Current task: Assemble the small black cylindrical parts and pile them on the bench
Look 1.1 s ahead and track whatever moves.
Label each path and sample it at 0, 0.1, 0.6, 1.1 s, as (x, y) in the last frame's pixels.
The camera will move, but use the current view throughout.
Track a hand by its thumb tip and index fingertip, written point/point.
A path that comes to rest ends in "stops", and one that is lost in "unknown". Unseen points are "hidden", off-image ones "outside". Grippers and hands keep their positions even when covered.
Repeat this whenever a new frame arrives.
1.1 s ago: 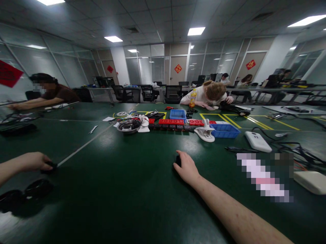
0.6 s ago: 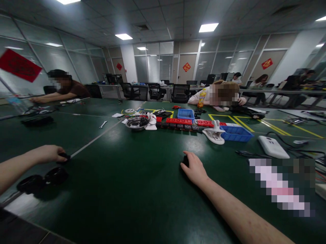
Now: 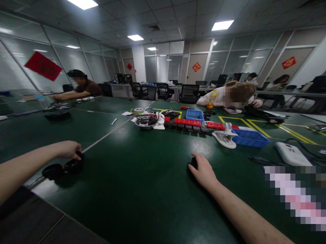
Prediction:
left hand: (79, 157)/(79, 154) (78, 158)/(79, 155) (75, 162)/(79, 158) (77, 160)/(81, 155)

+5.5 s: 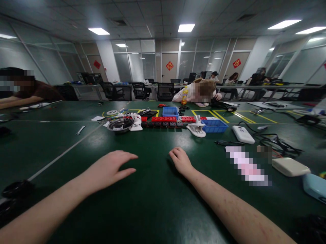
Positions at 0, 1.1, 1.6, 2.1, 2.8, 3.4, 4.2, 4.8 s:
black round cap part: hidden hidden hidden (253, 190) (166, 160) (168, 157) stops

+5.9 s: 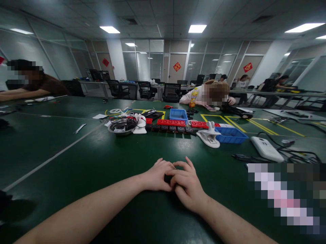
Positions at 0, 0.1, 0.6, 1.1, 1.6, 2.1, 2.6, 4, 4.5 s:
black cylindrical base part: (168, 179) (169, 180) (171, 177) (169, 178) (170, 179) (171, 178) (169, 178) (169, 180) (174, 182)
black round cap part: (174, 180) (176, 180) (177, 174) (175, 178) (176, 179) (178, 176) (174, 180) (175, 182) (179, 177)
left hand: (173, 189)/(177, 177) (174, 191)/(178, 172) (179, 194)/(174, 172) (176, 189)/(173, 176) (177, 194)/(178, 172) (179, 190)/(173, 176) (176, 190)/(177, 181) (177, 193)/(176, 181) (185, 201)/(175, 172)
right hand: (180, 186)/(172, 189) (177, 183)/(170, 178) (170, 173)/(177, 170) (178, 180)/(170, 177) (176, 178)/(170, 174) (172, 173)/(176, 172) (181, 183)/(173, 184) (179, 183)/(174, 187) (174, 173)/(177, 171)

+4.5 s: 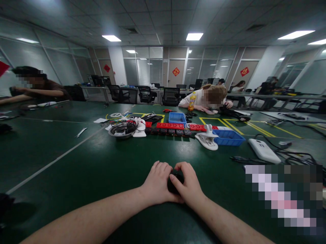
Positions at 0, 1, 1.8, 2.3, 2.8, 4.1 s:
black round cap part: (177, 178) (173, 185) (176, 178) (172, 182) (176, 178) (176, 179)
left hand: (183, 202)/(173, 174) (175, 199)/(179, 172) (179, 193)/(174, 177) (175, 194)/(177, 180) (180, 199)/(174, 174) (180, 197)/(174, 174)
right hand: (172, 175)/(175, 173) (177, 179)/(168, 182) (170, 176)/(174, 175) (177, 183)/(169, 186) (170, 175)/(174, 171) (170, 177)/(173, 173)

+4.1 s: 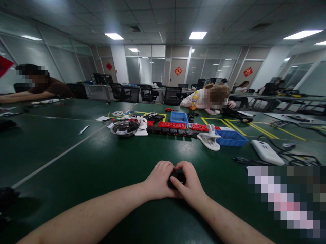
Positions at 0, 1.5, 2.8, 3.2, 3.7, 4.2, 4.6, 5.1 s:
black round cap part: (179, 178) (179, 177) (180, 178) (179, 178) (176, 182) (178, 178) (178, 178) (174, 183)
left hand: (181, 196)/(176, 174) (182, 193)/(177, 177) (183, 196)/(178, 175) (179, 191)/(177, 177) (174, 192)/(178, 180) (180, 196)/(175, 175) (176, 192)/(176, 177) (174, 194)/(175, 184)
right hand: (172, 176)/(176, 172) (175, 174)/(176, 172) (175, 172)/(179, 172) (173, 174)/(176, 175) (178, 183)/(172, 184) (172, 177)/(175, 173) (175, 178)/(174, 176) (180, 184)/(174, 190)

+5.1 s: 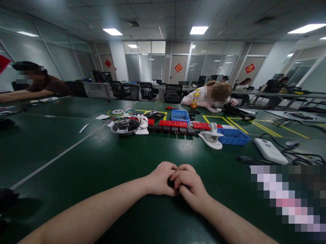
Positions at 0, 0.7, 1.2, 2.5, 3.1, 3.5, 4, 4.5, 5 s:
black round cap part: (176, 184) (181, 177) (180, 178) (183, 179) (177, 182) (183, 179) (182, 178) (179, 180) (181, 180)
left hand: (176, 195)/(177, 184) (183, 202)/(179, 172) (180, 193)/(176, 178) (188, 198)/(179, 177) (176, 191)/(177, 182) (183, 203)/(183, 169) (185, 196)/(178, 179) (177, 195)/(182, 180) (179, 198)/(185, 172)
right hand: (182, 185)/(177, 192) (177, 173)/(181, 170) (177, 177)/(177, 176) (175, 174)/(181, 176) (182, 186)/(178, 193) (180, 177)/(178, 172) (175, 174)/(182, 176) (176, 179)/(173, 176) (177, 179)/(173, 169)

